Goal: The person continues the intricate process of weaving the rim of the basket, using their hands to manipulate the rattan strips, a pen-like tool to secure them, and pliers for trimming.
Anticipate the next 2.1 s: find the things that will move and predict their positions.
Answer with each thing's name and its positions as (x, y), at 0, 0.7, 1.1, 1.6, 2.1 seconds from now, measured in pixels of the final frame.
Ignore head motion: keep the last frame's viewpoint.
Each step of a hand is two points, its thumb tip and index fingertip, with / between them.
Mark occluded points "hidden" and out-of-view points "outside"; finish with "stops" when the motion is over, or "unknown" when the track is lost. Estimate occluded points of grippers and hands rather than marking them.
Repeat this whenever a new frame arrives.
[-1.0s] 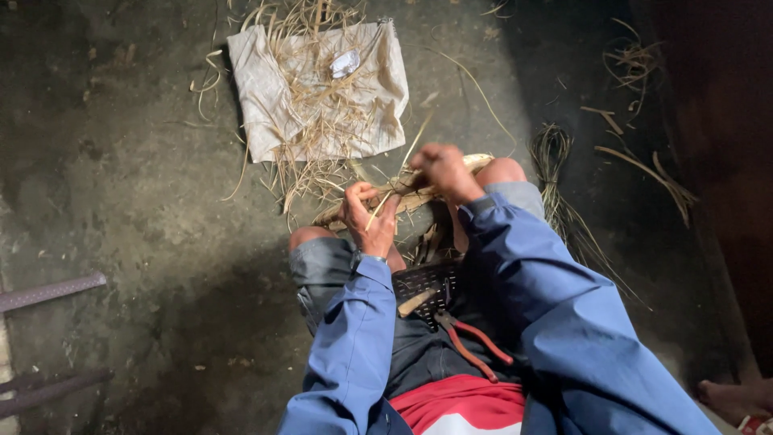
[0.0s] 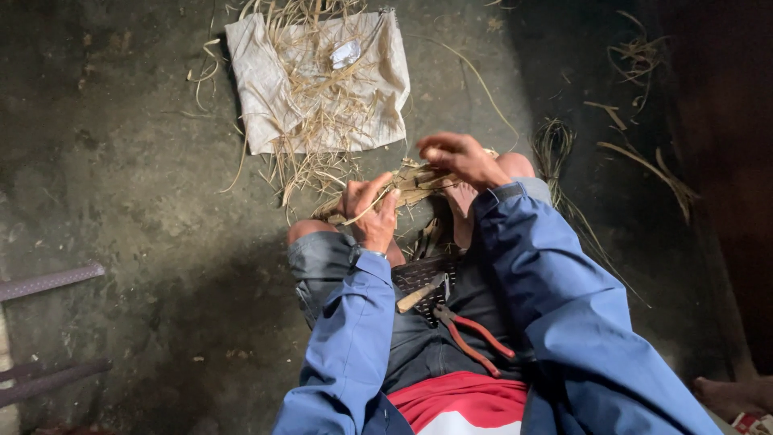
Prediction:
thin rattan strip: (379, 196) (382, 192) (382, 190) (380, 192) (492, 115)
right hand: (422, 155)/(419, 146) (394, 165)/(397, 170) (402, 156)/(397, 164) (385, 189)/(387, 188) (637, 20)/(631, 34)

